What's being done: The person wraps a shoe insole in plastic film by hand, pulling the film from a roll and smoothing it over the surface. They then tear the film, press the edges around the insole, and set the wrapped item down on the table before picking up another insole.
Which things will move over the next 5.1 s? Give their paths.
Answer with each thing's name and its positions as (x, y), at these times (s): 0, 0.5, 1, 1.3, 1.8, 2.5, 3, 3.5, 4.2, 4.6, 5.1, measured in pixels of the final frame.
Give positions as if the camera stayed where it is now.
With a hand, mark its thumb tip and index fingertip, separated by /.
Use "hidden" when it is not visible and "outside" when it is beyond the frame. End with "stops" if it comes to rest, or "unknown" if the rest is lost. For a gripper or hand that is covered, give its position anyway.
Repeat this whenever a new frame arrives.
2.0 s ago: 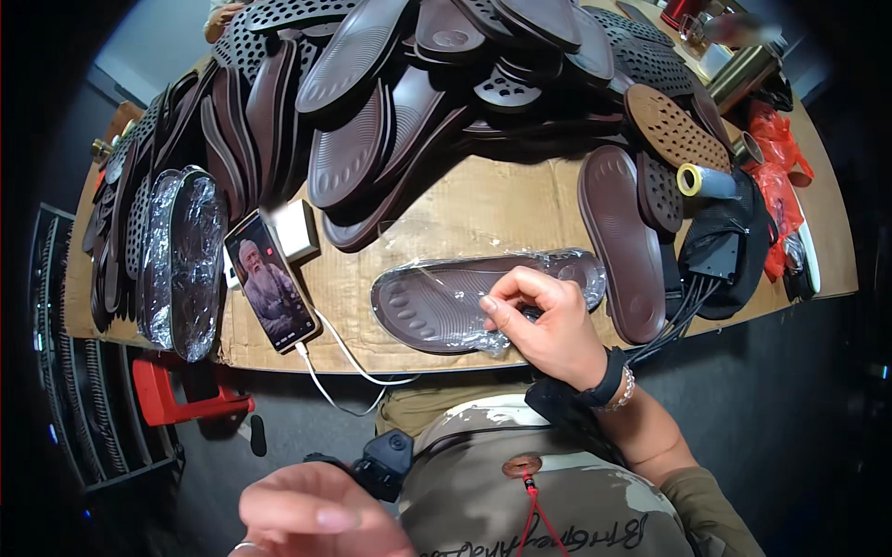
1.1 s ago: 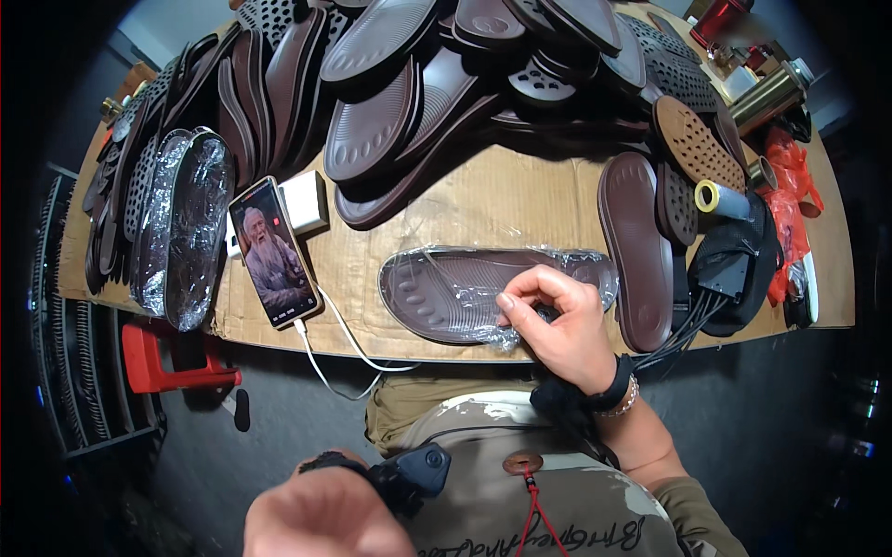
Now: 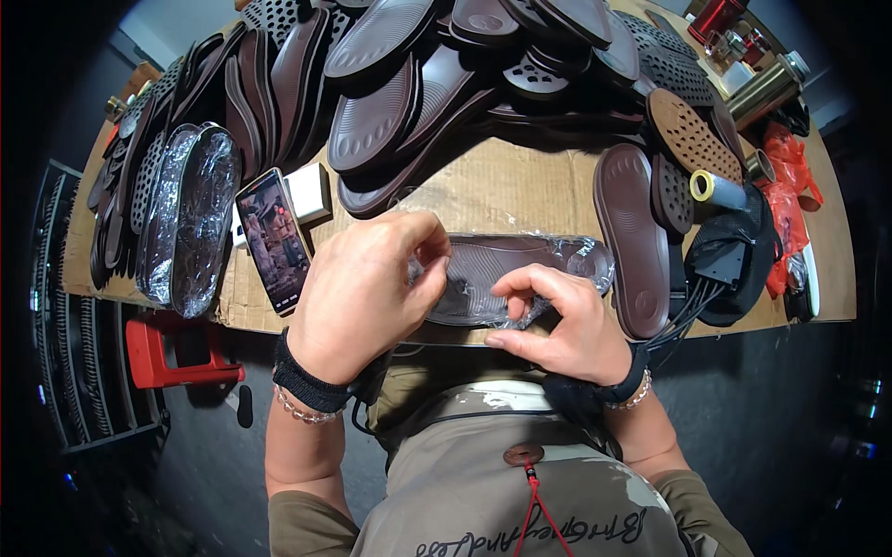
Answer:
dark brown insole: (491, 280) (491, 280) (491, 280) (491, 280) (491, 280) (491, 280) (491, 280) (521, 284) (512, 280) (507, 280) (523, 276)
clear plastic film sheet: (485, 278) (482, 279) (485, 278) (487, 276) (482, 276) (492, 268) (515, 281) (520, 286) (515, 275) (510, 274) (526, 278)
left hand: (440, 260)/(433, 251) (459, 270)/(450, 248) (474, 262)/(456, 259) (476, 260)/(461, 264) (470, 256)/(453, 261) (448, 251)/(435, 242) (503, 282)/(501, 260) (506, 271)/(495, 259) (513, 258)/(507, 244) (517, 258)/(517, 227) (493, 263)/(497, 241)
right hand: (489, 338)/(502, 289) (486, 283)/(498, 280) (483, 294)/(501, 283) (473, 303)/(488, 288) (492, 282)/(504, 283) (531, 260)/(537, 258) (529, 277)/(537, 263) (536, 337)/(536, 322) (513, 305)/(526, 294) (504, 311)/(513, 291) (672, 497)/(679, 501)

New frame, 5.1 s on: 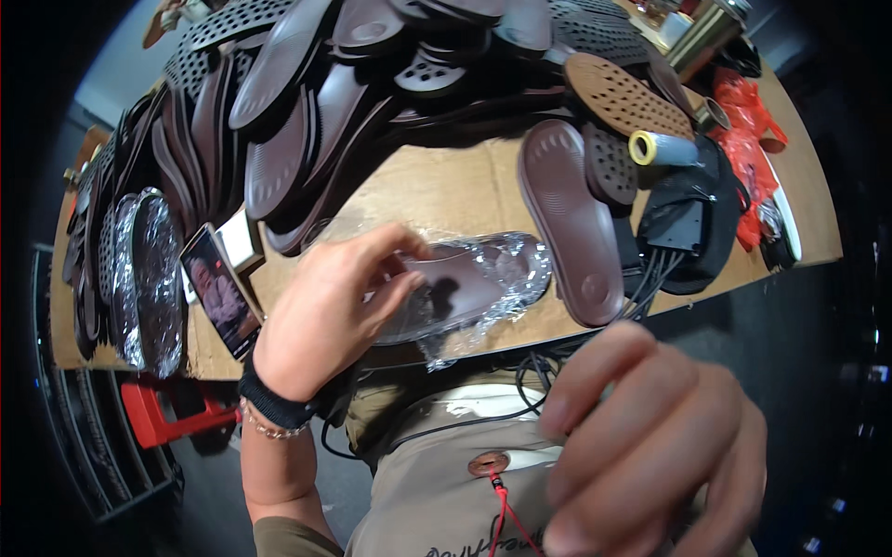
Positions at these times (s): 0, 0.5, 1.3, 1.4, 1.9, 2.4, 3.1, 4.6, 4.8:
dark brown insole: (439, 292) (447, 288) (442, 292) (440, 297) (454, 296) (448, 293) (444, 290) (401, 289) (401, 288)
clear plastic film sheet: (453, 290) (460, 287) (450, 289) (447, 292) (456, 301) (456, 292) (449, 288) (398, 287) (406, 295)
left hand: (416, 281)/(416, 257) (416, 279)/(418, 257) (433, 279)/(443, 258) (432, 282)/(444, 266) (455, 323)/(436, 299) (432, 304)/(426, 295) (428, 298)/(429, 284) (361, 332)/(369, 306) (409, 332)/(397, 306)
right hand: outside outside (499, 337)/(496, 319) (494, 328)/(494, 317) (476, 301)/(480, 291) (495, 297)/(510, 275) (461, 304)/(478, 257) (425, 291)/(430, 283) (426, 293)/(428, 283)

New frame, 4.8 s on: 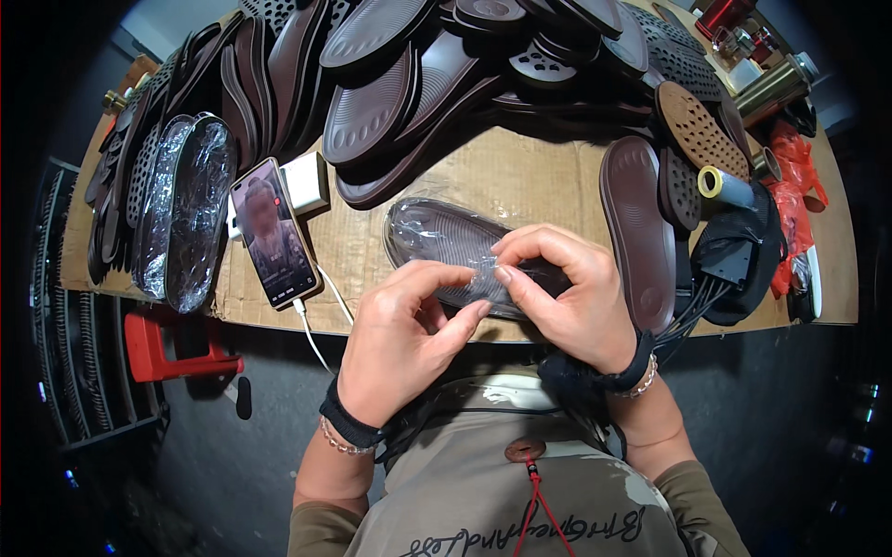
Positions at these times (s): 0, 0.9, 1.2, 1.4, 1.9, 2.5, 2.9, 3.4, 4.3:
left hand: (475, 309)/(467, 280) (484, 301)/(479, 289) (491, 301)/(486, 288) (487, 301)/(485, 283) (456, 297)/(463, 244) (467, 262)/(461, 249) (470, 261)/(461, 249) (450, 252)/(436, 242) (481, 254)/(491, 213)
right hand: (506, 271)/(509, 263) (508, 278)/(517, 269) (510, 276)/(522, 267) (506, 287)/(519, 275) (513, 298)/(521, 288) (511, 322)/(518, 310) (505, 287)/(520, 251) (514, 250)/(523, 255) (507, 264)/(506, 261)

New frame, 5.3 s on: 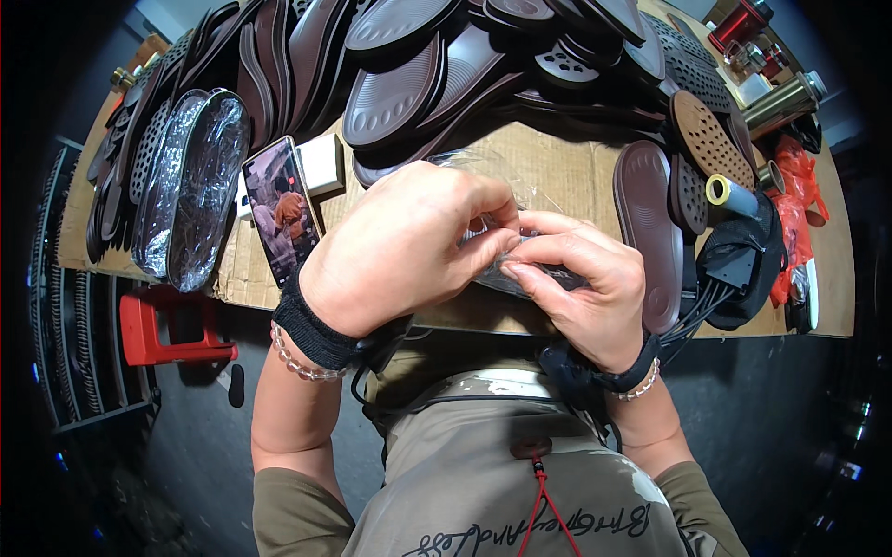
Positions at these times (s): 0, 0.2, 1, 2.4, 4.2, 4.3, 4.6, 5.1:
dark brown insole: (499, 259) (497, 260) (508, 248) (515, 232) (532, 252) (530, 252) (535, 260) (539, 267)
clear plastic film sheet: (505, 237) (505, 237) (508, 248) (508, 185) (540, 250) (542, 252) (546, 261) (549, 266)
left hand: (499, 237)/(496, 224) (501, 237)/(497, 225) (492, 277)/(513, 240) (527, 260)/(433, 113) (534, 335)/(539, 274) (526, 330)/(532, 282) (511, 304)/(504, 302) (511, 310)/(515, 291)
right hand: (511, 272)/(515, 257) (508, 277)/(509, 258) (494, 285)/(506, 249) (541, 185)/(531, 193) (537, 316)/(557, 298) (544, 311)/(569, 300) (622, 292)/(623, 290) (631, 312)/(644, 307)

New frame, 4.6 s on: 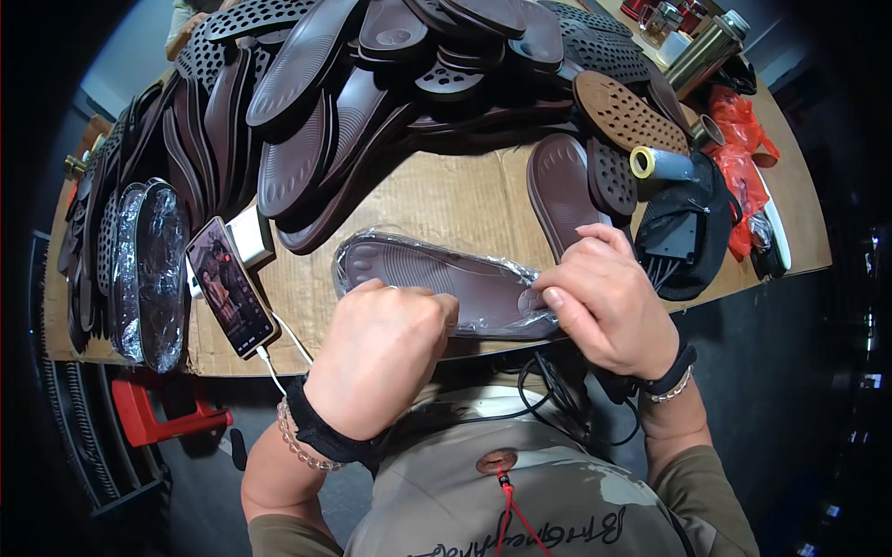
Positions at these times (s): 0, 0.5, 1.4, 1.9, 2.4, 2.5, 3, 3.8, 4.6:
dark brown insole: (452, 287) (460, 291) (488, 297) (502, 303) (482, 299) (476, 299) (480, 300) (508, 303) (492, 305)
clear plastic film sheet: (463, 285) (470, 288) (502, 292) (510, 295) (490, 288) (484, 288) (488, 290) (516, 294) (503, 296)
left hand: (440, 333)/(433, 332) (443, 338)/(443, 319) (487, 260)/(485, 253) (491, 280)/(500, 256) (484, 250)/(482, 239) (483, 243)/(481, 229) (492, 227)/(486, 211) (510, 245)/(471, 260) (500, 232)/(490, 222)
right hand: (545, 299)/(549, 296) (565, 315)/(579, 306) (558, 321)/(578, 301) (539, 329)/(573, 264) (533, 341)/(565, 267) (532, 340)/(564, 266) (530, 331)/(577, 261) (533, 331)/(570, 251) (536, 349)/(551, 340)

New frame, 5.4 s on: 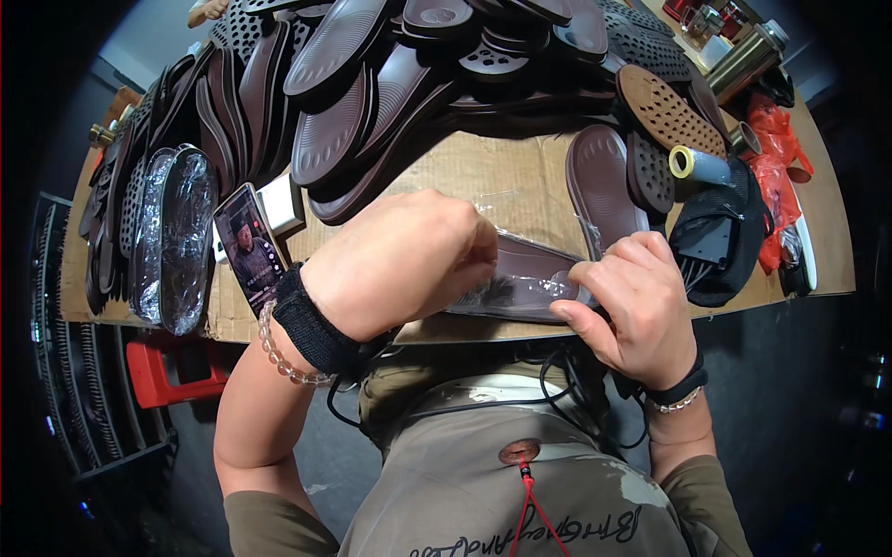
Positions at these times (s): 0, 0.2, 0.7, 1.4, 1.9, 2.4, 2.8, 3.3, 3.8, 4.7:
dark brown insole: (499, 278) (500, 276) (500, 276) (489, 265) (476, 262) (471, 260) (476, 263) (472, 251) (479, 246) (475, 264)
clear plastic film sheet: (507, 265) (508, 262) (517, 248) (505, 236) (486, 235) (471, 245) (470, 247) (473, 241) (477, 238) (471, 261)
left hand: (479, 275)/(477, 257) (486, 265)/(478, 254) (481, 257)/(476, 245) (471, 230)/(465, 230) (547, 300)/(579, 258) (529, 311)/(559, 268) (385, 212)/(366, 164) (379, 189)/(374, 188) (380, 226)/(375, 228) (369, 261)/(375, 248)
right hand: (552, 307)/(582, 290) (560, 289)/(593, 279) (578, 230)/(599, 221) (591, 206)/(597, 208) (591, 201)/(586, 193) (588, 257)/(582, 247) (590, 261)/(584, 246) (428, 356)/(414, 294) (418, 305)/(410, 274) (581, 295)/(572, 279)

